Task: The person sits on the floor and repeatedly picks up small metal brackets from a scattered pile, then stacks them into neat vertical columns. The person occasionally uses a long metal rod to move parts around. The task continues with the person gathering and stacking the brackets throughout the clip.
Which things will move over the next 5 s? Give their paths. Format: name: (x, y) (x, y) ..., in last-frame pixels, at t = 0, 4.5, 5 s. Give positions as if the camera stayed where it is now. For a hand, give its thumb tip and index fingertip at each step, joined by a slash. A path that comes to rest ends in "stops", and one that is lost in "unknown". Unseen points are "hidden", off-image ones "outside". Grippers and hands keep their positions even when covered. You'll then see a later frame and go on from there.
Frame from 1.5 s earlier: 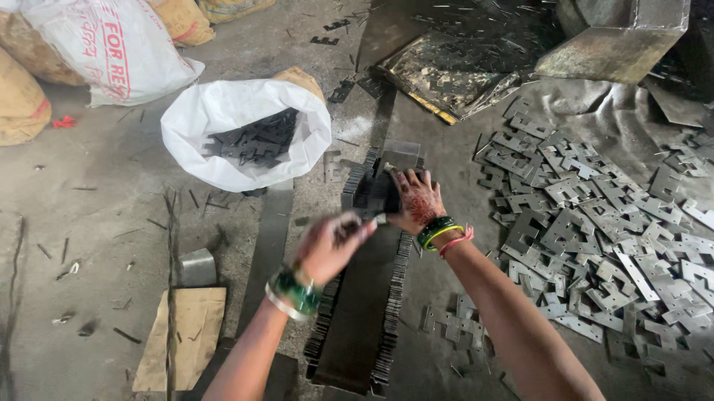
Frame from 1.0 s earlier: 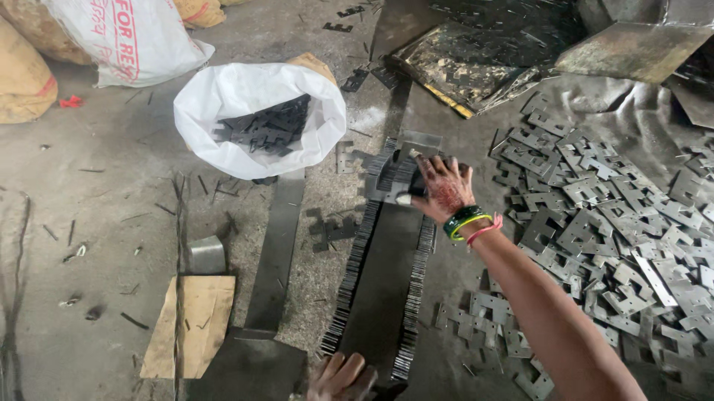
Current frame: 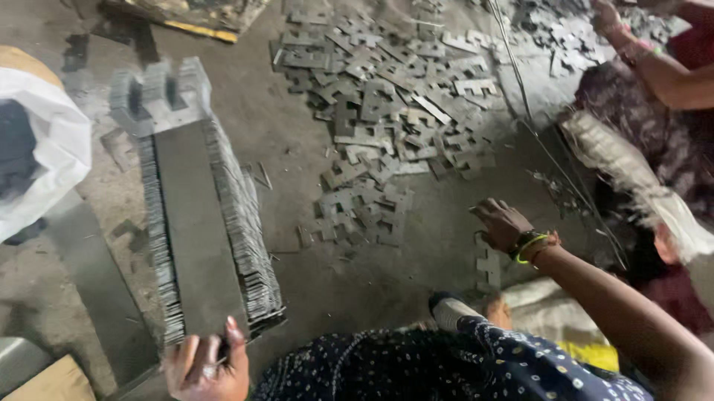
long bent metal rod: (571, 192) (495, 85) (440, 170)
right hand: (477, 237)/(469, 212) (490, 140)/(495, 139) (453, 251)/(458, 229)

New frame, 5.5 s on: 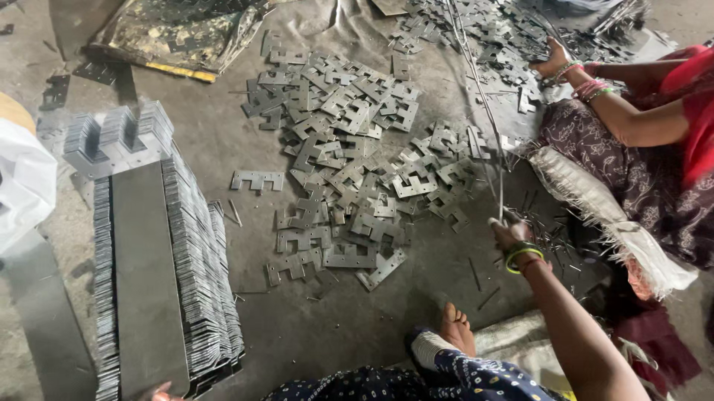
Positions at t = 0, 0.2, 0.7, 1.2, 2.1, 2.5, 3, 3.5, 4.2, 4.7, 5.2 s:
long bent metal rod: (495, 178) (462, 193) (446, 218) (423, 194) (355, 167) (343, 177) (283, 153) (364, 231) (379, 247) (321, 220) (349, 269)
left hand: (153, 385)/(162, 378) (157, 383)/(164, 375) (157, 394)/(168, 383) outside outside outside outside outside outside outside outside
right hand: (488, 222)/(498, 208) (464, 245)/(472, 225) (474, 286)/(479, 257) (458, 277)/(458, 243) (376, 222)/(378, 209) (390, 245)/(388, 216) (318, 193)/(318, 181) (421, 268)/(411, 242) (447, 268)/(441, 249) (384, 257)/(389, 233) (426, 285)/(419, 265)

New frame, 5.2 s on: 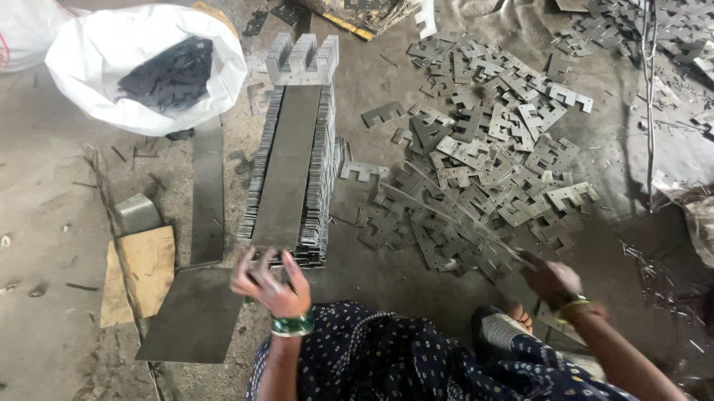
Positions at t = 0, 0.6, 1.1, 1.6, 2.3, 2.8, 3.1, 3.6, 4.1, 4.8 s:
long bent metal rod: (457, 219) (441, 226) (487, 243) (615, 226) (602, 246) stops
small stack of E-shaped metal brackets: hidden hidden hidden hidden (413, 297) (406, 271) (398, 271) (405, 276) (405, 280) (390, 278)
E-shaped metal bracket: hidden hidden (568, 313) (568, 313) (546, 303) hidden hidden hidden hidden hidden
E-shaped metal bracket: hidden hidden hidden (472, 289) (472, 289) (472, 289) (470, 280) (423, 277) hidden hidden
left hand: (282, 252)/(270, 251) (384, 314)/(381, 308) (383, 316)/(395, 296) (403, 317)/(398, 297) (430, 313)/(422, 301) (391, 250)/(399, 262) (377, 247)/(398, 252) (398, 259)/(406, 265) (400, 265)/(408, 262) (383, 268)/(390, 277)
right hand: (519, 267)/(517, 249) (467, 252)/(471, 238) (585, 277)/(580, 266) (629, 308)/(642, 305) (561, 297)/(561, 292) (477, 292)/(486, 272) (479, 295)/(479, 285) (439, 286)/(435, 267) (450, 301)/(438, 293) (415, 241)/(418, 213)

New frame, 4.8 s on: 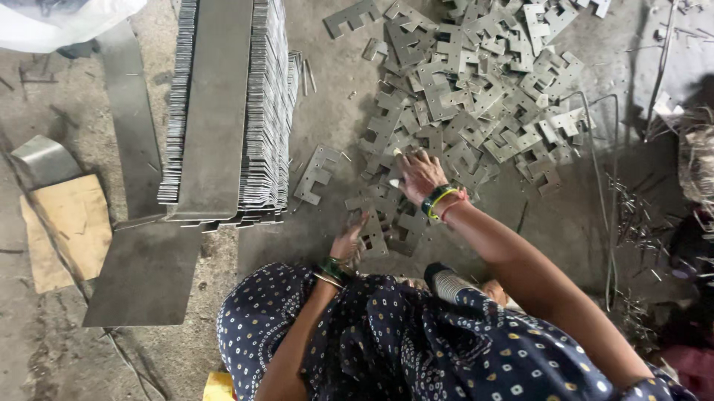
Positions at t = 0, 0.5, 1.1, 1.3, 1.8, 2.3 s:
small stack of E-shaped metal brackets: (369, 225) (363, 227) (355, 226) (350, 226) (342, 218) (342, 221)
E-shaped metal bracket: (399, 173) (367, 210) hidden hidden hidden hidden
E-shaped metal bracket: hidden hidden hidden (387, 196) (366, 215) hidden
left hand: (362, 216)/(369, 223) (332, 205)/(363, 211) (328, 203)/(355, 205) (323, 203)/(355, 203) (308, 202)/(327, 198) (301, 205)/(341, 196)
right hand: (398, 185)/(403, 153) (403, 206)/(410, 181) (405, 214)/(406, 184) (392, 211)/(389, 185) (397, 212)/(378, 198) (397, 193)/(383, 181)

